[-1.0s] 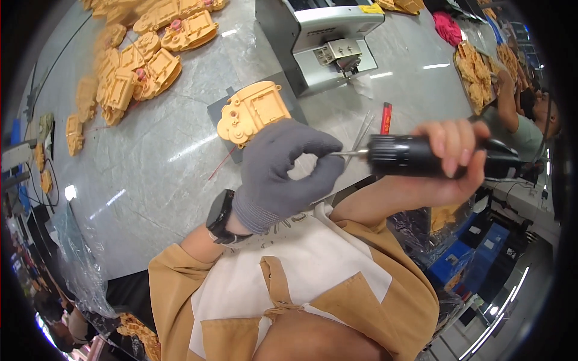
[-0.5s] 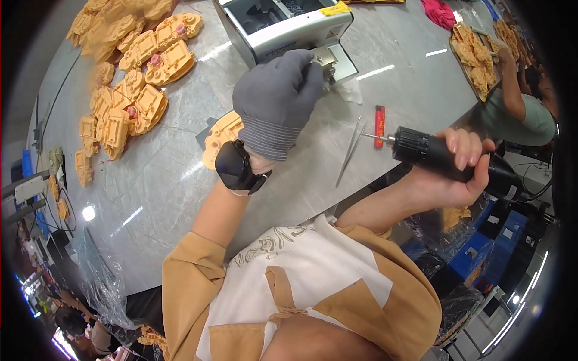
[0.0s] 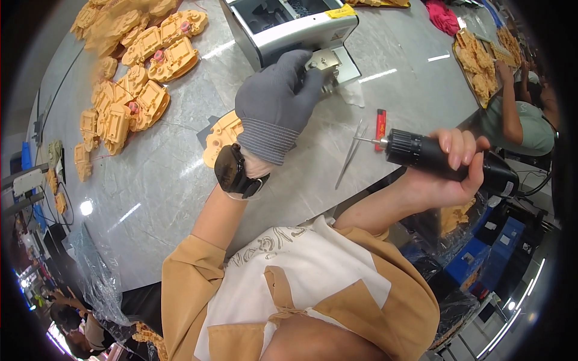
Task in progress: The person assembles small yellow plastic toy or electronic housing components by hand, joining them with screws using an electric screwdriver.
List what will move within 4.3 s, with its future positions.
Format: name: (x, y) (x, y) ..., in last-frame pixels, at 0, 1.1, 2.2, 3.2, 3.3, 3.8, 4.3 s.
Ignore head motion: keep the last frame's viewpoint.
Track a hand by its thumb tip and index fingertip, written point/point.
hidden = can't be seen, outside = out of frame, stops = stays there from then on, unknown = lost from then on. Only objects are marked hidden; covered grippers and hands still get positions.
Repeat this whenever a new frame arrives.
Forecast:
black electric screwdriver: (443, 158) (304, 342) (419, 62) (396, 128) (416, 97) (393, 45) (202, 120)
yellow plastic housing: (231, 136) (243, 140) (239, 150) (237, 149) (235, 151) (236, 151) (229, 155)
left hand: (315, 74)/(308, 57) (253, 159)/(224, 117) (250, 175)/(213, 132) (252, 175)/(214, 129) (251, 177)/(212, 130) stops
right hand: (482, 162)/(489, 143) (317, 351)/(310, 344) (385, 38)/(410, 5) (362, 103)/(411, 49) (382, 55)/(430, 21) (335, 37)/(365, 9) (180, 117)/(169, 43)

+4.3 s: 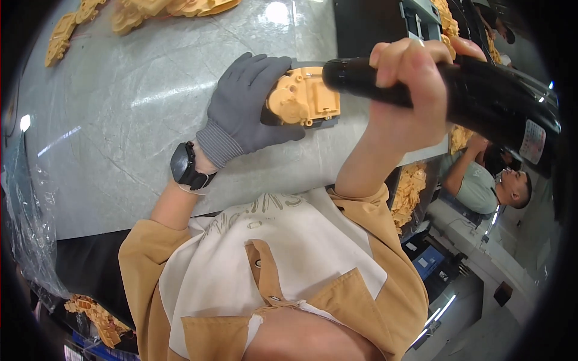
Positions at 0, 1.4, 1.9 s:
black electric screwdriver: (447, 90) (449, 178) (440, 160)
yellow plastic housing: (303, 96) (305, 95) (275, 90)
left hand: (298, 126)/(291, 64) (302, 108)/(273, 73) (238, 124)/(224, 92)
right hand: (427, 66)/(467, 35) (479, 194)/(502, 178) (467, 161)/(476, 144)

